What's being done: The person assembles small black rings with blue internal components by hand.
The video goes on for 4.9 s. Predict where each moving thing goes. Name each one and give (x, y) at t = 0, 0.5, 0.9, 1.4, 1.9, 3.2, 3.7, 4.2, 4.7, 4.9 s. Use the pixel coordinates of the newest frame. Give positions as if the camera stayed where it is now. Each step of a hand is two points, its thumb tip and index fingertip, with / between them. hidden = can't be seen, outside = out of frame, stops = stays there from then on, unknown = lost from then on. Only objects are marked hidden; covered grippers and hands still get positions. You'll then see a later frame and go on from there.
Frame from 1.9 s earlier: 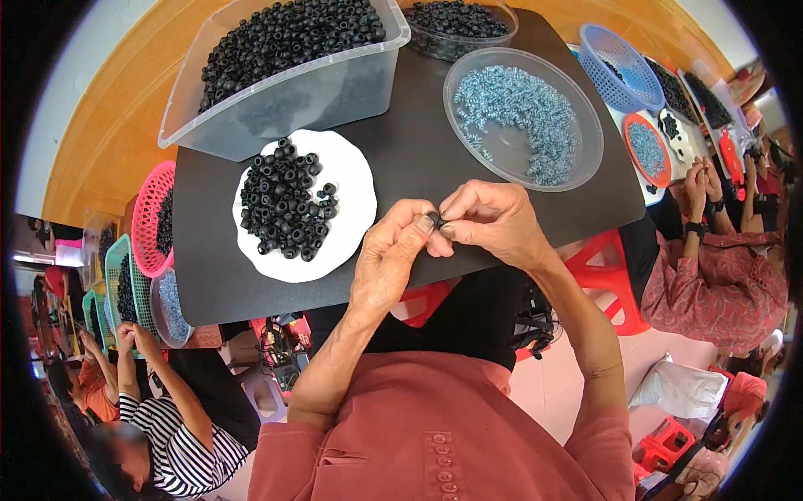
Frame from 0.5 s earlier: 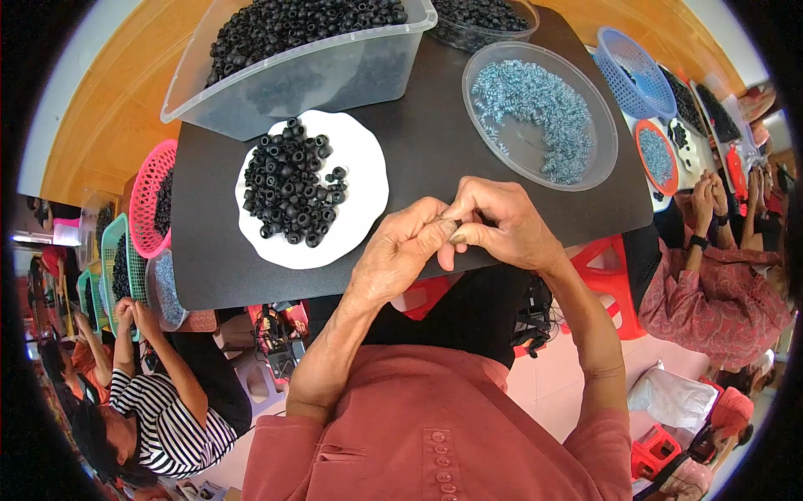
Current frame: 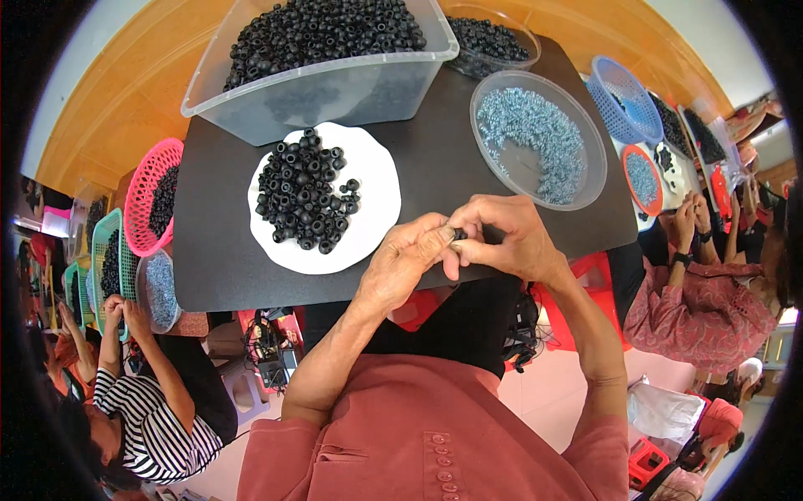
small black ring: (353, 185) (353, 185) (355, 186) (432, 184) (449, 223) (446, 235) stops
left hand: (447, 228)/(464, 241) (462, 235)/(467, 252) (468, 245)/(469, 260) (433, 224)/(452, 221) (438, 227)/(453, 219) (440, 236)/(453, 236) (441, 234)/(454, 236) unknown
right hand: (460, 241)/(457, 225) (505, 41)/(504, 45) (372, 186)/(357, 175) (443, 200)/(435, 178) (458, 235)/(456, 216) (512, 159)/(516, 154) (525, 161)/(525, 152) (521, 158)/(515, 153) (533, 156)/(527, 150) (543, 150)/(536, 141)

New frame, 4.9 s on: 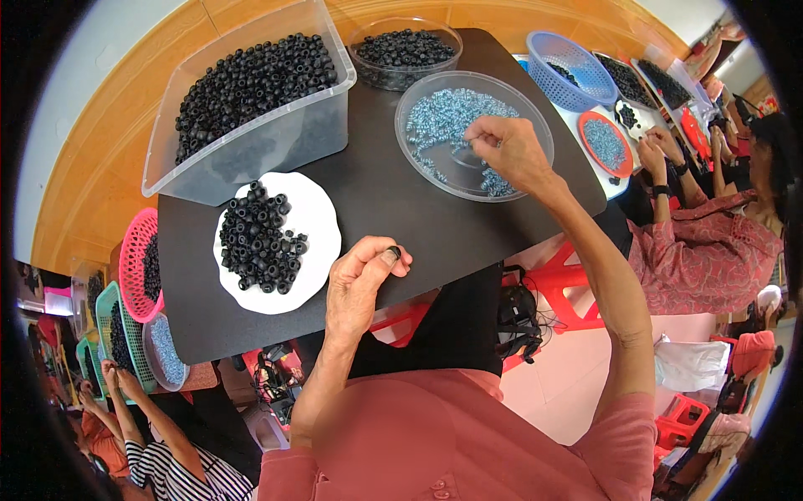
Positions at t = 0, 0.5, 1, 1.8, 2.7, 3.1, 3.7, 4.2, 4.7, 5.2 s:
small black ring: (393, 251) (392, 249) (383, 239) (395, 243) (408, 244) (405, 244) (389, 243) (378, 243) stops
small blue component: (469, 144) (436, 183) (390, 239) (358, 210) hidden hidden hidden hidden hidden hidden
small dark insert: hidden hidden hidden hidden hidden (299, 207) (395, 235) (392, 226) (386, 233) (386, 235)
right hand: (479, 143)/(471, 136) (466, 160)/(463, 151) (405, 241)/(393, 231) (371, 213)/(363, 204) (305, 230)/(294, 224) (308, 211)/(301, 205) (405, 239)/(387, 226) (395, 236)/(393, 228) stops

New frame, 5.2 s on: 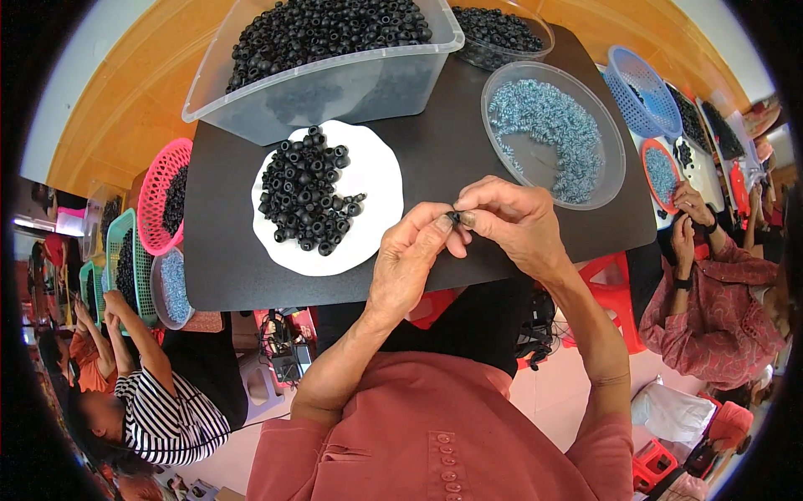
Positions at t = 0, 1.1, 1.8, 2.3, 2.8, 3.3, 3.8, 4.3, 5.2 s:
left hand: (441, 220)/(463, 219) (448, 223)/(465, 223) (442, 218)/(461, 218) (444, 223)/(461, 240) (444, 223)/(468, 234) (437, 218)/(463, 233) (429, 214)/(459, 232) (418, 217)/(453, 229) (421, 237)/(431, 210)
right hand: (470, 218)/(462, 209) (472, 221)/(466, 215) (463, 236)/(459, 214) (461, 241)/(456, 223) (458, 240)/(454, 226) (456, 232)/(447, 216) (450, 232)/(447, 214) (497, 115)/(500, 106) (481, 164)/(472, 160)

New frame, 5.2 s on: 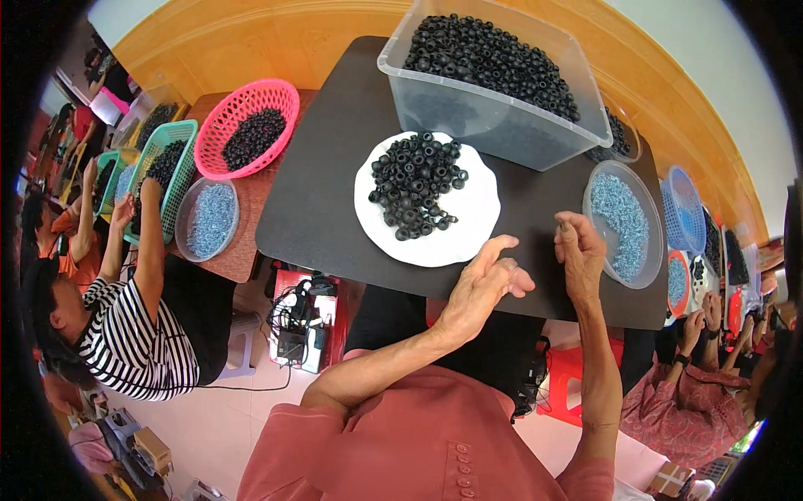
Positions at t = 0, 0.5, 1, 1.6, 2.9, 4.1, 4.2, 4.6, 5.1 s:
left hand: (508, 263)/(517, 246) (534, 296)/(543, 291) (541, 309)/(546, 302) (532, 291)/(538, 292) (513, 296)/(520, 298) (506, 283)/(514, 289) stops
right hand: (565, 224)/(557, 218) (573, 224)/(566, 223) (574, 230)/(568, 229) (529, 202)/(526, 184) (435, 193)/(428, 186) (618, 219)/(618, 216) (618, 219)/(618, 215) (609, 222)/(607, 218) (609, 224)/(607, 216)

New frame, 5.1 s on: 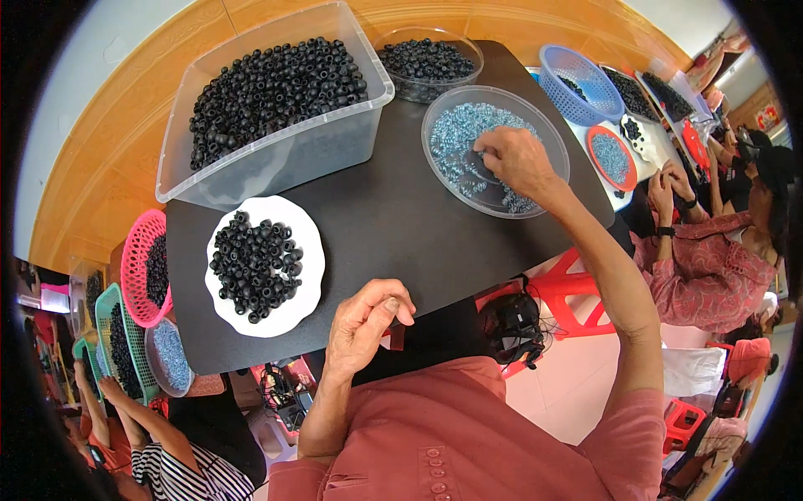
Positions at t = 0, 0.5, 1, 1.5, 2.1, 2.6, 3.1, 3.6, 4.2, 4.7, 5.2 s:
small black ring: hidden hidden (290, 257) (296, 259) (321, 276) (345, 267) (351, 262) (374, 263) (383, 271) (377, 271) (372, 270)
small blue component: hidden (442, 152) (357, 244) (358, 247) (362, 240) (353, 267) (356, 264) (370, 249) hidden hidden hidden
left hand: (393, 302)/(406, 298) (405, 304)/(415, 299) (288, 271)/(287, 251) (296, 268)/(289, 250) (302, 283)/(327, 265) (337, 272)/(357, 260) (348, 267)/(360, 257) (372, 269)/(380, 258) (379, 280)/(385, 267) (383, 288)/(395, 282) (368, 279)/(376, 264)
right hand: (491, 156)/(484, 148) (452, 163)/(448, 152) (365, 245)/(352, 241) (365, 246)/(350, 242) (371, 244)/(358, 235) (367, 261)/(355, 257) (368, 263)/(359, 256) (373, 251)/(367, 249) (307, 251)/(296, 250) (308, 276)/(304, 271) (316, 237)/(307, 234)

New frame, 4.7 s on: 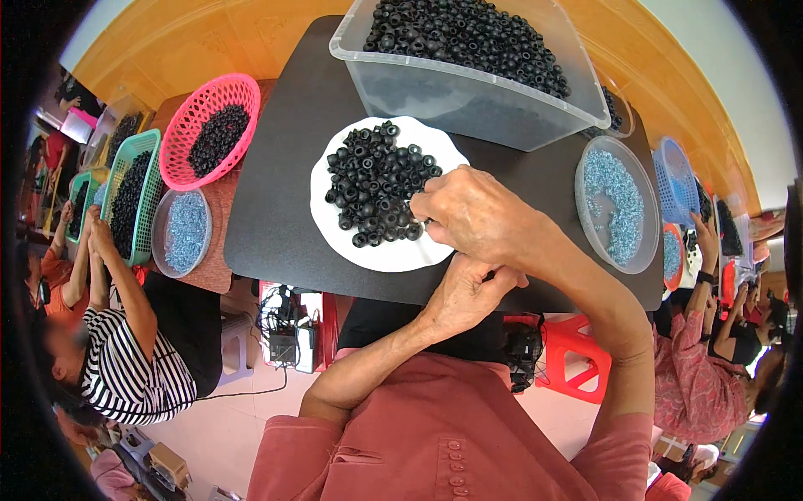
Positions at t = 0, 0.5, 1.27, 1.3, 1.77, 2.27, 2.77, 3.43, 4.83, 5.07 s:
small dark insert: hidden (479, 187) (515, 245) (515, 246) (512, 246) (513, 251) hidden hidden hidden hidden
left hand: (512, 272)/(524, 272) (505, 257)/(513, 247) (499, 247)/(508, 244) (499, 248)/(508, 244) (497, 248)/(505, 243) (495, 246)/(504, 244) (505, 253)/(516, 256) (509, 258)/(513, 267) (511, 265)/(522, 274) (514, 263)/(520, 272)
right hand: (441, 225)/(438, 218) (490, 196)/(477, 188) (524, 249)/(518, 239) (524, 249)/(517, 239) (520, 252)/(515, 244) (520, 259)/(522, 252) (515, 276)/(507, 248) (513, 278)/(511, 258) (646, 118)/(642, 112) (614, 134)/(604, 129)

